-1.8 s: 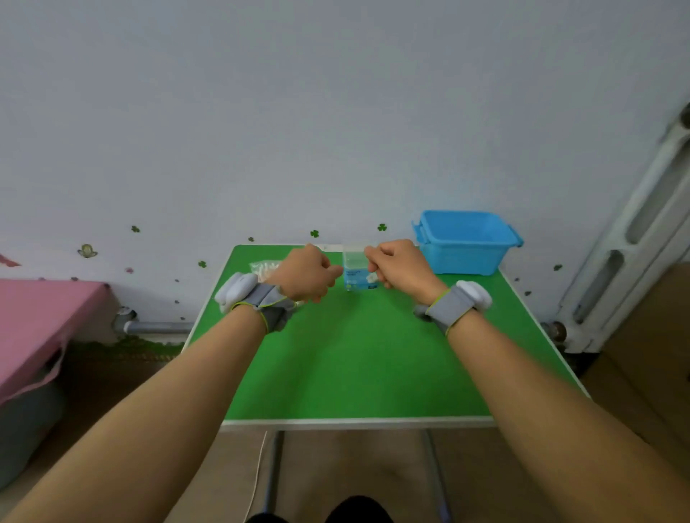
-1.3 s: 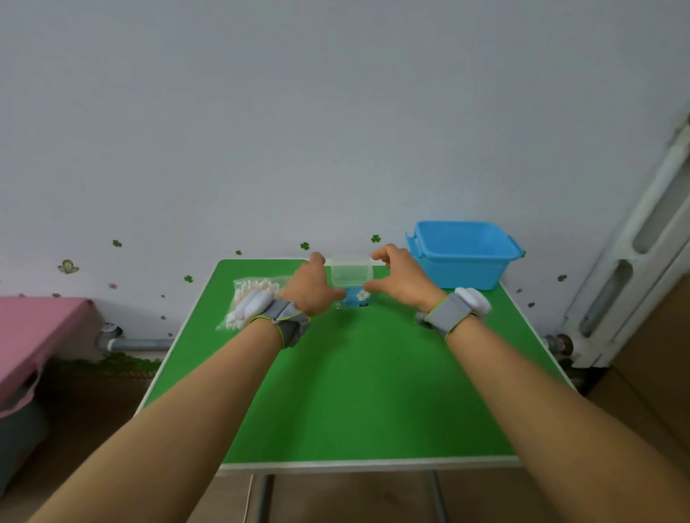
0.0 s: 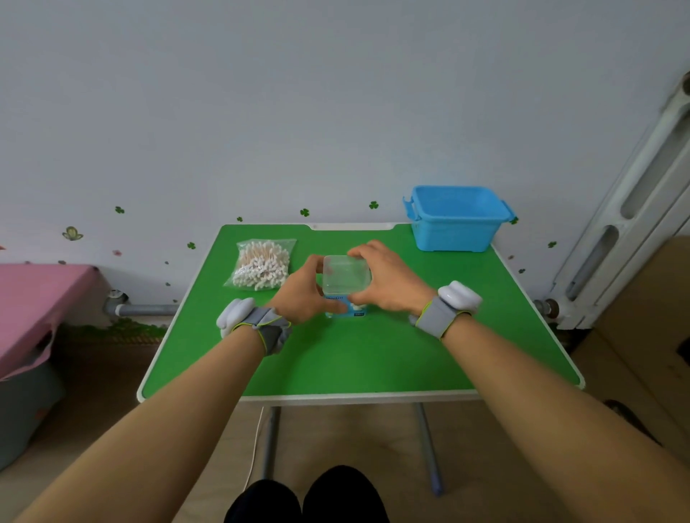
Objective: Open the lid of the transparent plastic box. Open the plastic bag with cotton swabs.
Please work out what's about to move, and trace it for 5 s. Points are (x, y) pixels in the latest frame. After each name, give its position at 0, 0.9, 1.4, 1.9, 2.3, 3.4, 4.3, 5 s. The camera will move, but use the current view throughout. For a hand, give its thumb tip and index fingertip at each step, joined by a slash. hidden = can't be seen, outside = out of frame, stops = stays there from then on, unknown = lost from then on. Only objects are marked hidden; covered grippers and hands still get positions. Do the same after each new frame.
clear plastic bag of cotton swabs: (261, 264) (261, 264) (261, 264) (261, 264) (261, 264) (254, 269) (250, 268) (248, 274)
left hand: (347, 309)/(332, 266) (343, 310)/(325, 256) (343, 310)/(327, 247) (347, 312)/(323, 240) (317, 299)/(296, 245) (243, 276)/(235, 280) (236, 264)/(211, 238) (231, 243)/(232, 247)
right hand: (346, 299)/(349, 251) (360, 226)/(373, 240) (359, 247)/(359, 250) (363, 244)/(371, 246) (351, 237)/(352, 235) (262, 279)/(268, 277) (259, 254)/(293, 223) (269, 238)/(286, 210)

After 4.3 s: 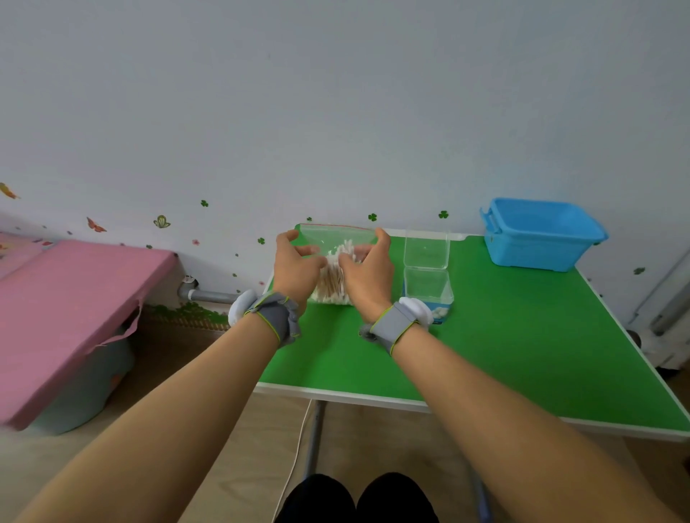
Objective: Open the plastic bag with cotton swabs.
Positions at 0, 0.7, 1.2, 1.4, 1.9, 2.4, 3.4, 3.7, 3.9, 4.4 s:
clear plastic bag of cotton swabs: (333, 267) (335, 274) (343, 281) (345, 288) (347, 290) (343, 291) (344, 292) (341, 291) (339, 287) (346, 283)
left hand: (321, 263)/(299, 236) (326, 243)/(326, 247) (332, 249)/(335, 253) (340, 255)/(347, 263) (347, 260)/(349, 257) (343, 257)/(344, 257) (341, 267)/(345, 271) (334, 268)/(339, 272) (318, 267)/(323, 272) (326, 241)/(330, 233)
right hand: (344, 255)/(378, 228) (358, 240)/(374, 215) (346, 248)/(348, 251) (349, 256)/(345, 261) (351, 251)/(352, 262) (350, 257)/(348, 263) (342, 262)/(350, 272) (345, 269)/(344, 276) (353, 269)/(352, 274) (366, 245)/(370, 254)

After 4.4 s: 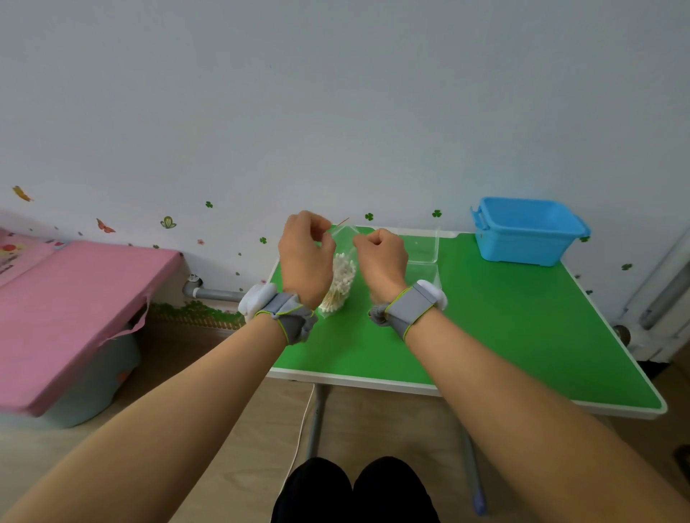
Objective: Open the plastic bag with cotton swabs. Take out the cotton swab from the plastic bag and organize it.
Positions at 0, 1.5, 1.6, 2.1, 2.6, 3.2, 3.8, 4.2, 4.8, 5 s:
left hand: (322, 235)/(325, 228) (323, 276)/(318, 283) (329, 259)/(320, 267) (324, 264)/(329, 257) (336, 264)/(332, 266) (329, 273)/(328, 286) (324, 281)/(325, 294) (331, 273)/(328, 286) (327, 272)/(325, 290) (317, 282)/(321, 284)
right hand: (359, 239)/(362, 247) (348, 282)/(339, 286) (348, 272)/(338, 279) (339, 260)/(329, 263) (343, 262)/(336, 261) (336, 271)/(332, 270) (335, 271)/(334, 272) (335, 276)/(336, 274) (335, 271)/(333, 271) (335, 265)/(331, 268)

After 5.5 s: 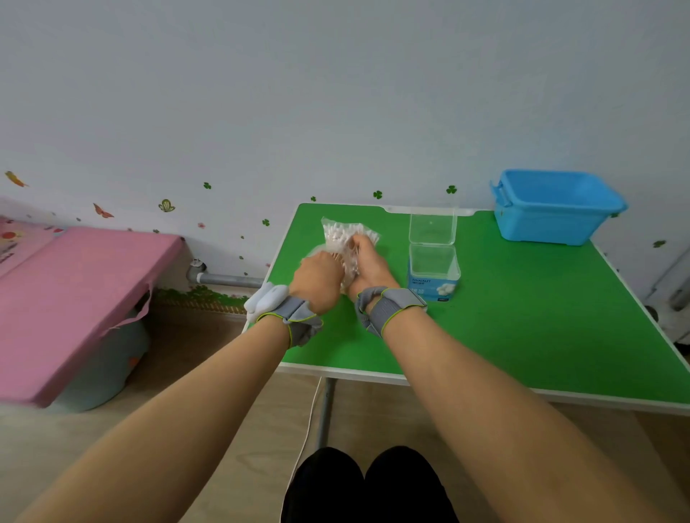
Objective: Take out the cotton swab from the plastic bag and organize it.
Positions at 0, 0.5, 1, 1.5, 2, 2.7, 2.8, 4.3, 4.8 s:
left hand: (329, 267)/(327, 276) (343, 267)/(338, 274) (332, 273)/(339, 272) (326, 267)/(332, 269) (330, 253)/(328, 263) (331, 265)/(332, 278) (332, 260)/(331, 278) (328, 259)/(326, 267) (332, 263)/(329, 270)
right hand: (344, 245)/(349, 249) (338, 243)/(336, 248) (341, 242)/(338, 246) (341, 241)/(334, 247) (348, 234)/(335, 247) (367, 242)/(351, 254) (359, 243)/(347, 252) (332, 255)/(335, 258) (331, 258)/(337, 257)

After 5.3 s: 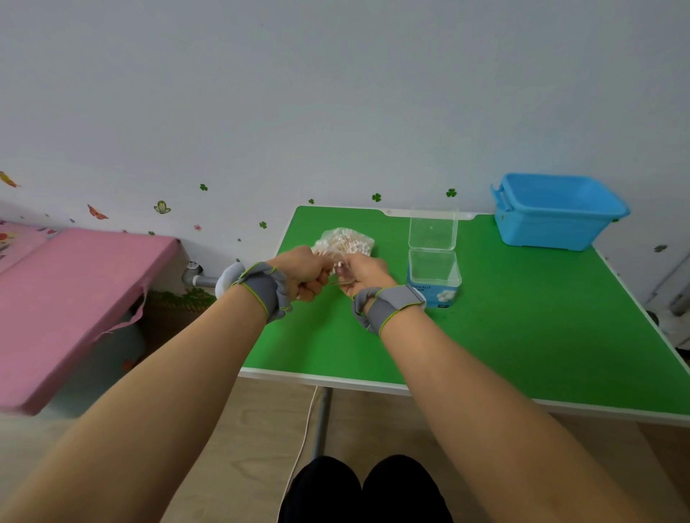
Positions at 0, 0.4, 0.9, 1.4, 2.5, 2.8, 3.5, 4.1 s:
clear plastic bag of cotton swabs: (343, 246) (344, 246) (351, 244) (359, 244) (359, 244) (365, 242) stops
bunch of cotton swabs: hidden hidden (326, 264) hidden (335, 285) (342, 294) (360, 308) (359, 304)
left hand: (336, 264)/(327, 270) (333, 270)/(324, 273) (336, 273)/(329, 278) (334, 272)/(329, 290) (323, 262)/(319, 273) (342, 236)/(344, 244) (336, 234)/(341, 235) (340, 237)/(337, 242)
right hand: (335, 266)/(340, 264) (341, 266)/(340, 263) (356, 250)/(339, 253) (314, 249)/(311, 273) (328, 261)/(335, 267) (334, 259)/(344, 268) (333, 278)/(346, 287) (333, 283)/(343, 289)

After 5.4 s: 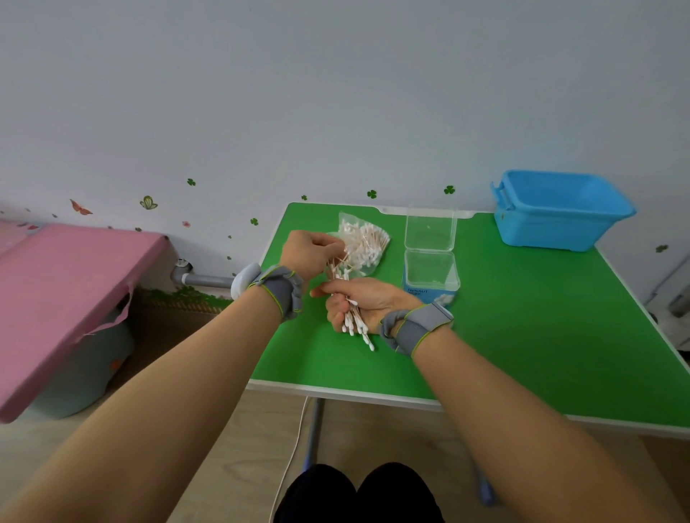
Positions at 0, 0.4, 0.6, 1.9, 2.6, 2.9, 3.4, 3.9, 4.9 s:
bunch of cotton swabs: (349, 307) (351, 302) (351, 298) (351, 307) (360, 310) (346, 297) (350, 292) (357, 300) (350, 292)
left hand: (341, 245)/(341, 247) (345, 254)/(343, 256) (348, 256)/(348, 261) (346, 263)/(342, 258) (330, 258)/(325, 252) (322, 264)/(323, 260) (323, 271)/(322, 268) (341, 258)/(342, 252) (333, 267)/(349, 263)
right hand: (319, 290)/(315, 297) (320, 284)/(326, 288) (320, 275)/(326, 279) (321, 292)/(325, 298) (332, 294)/(336, 299) (324, 269)/(328, 278) (337, 264)/(340, 272) (346, 253)/(346, 273) (339, 254)/(337, 265)

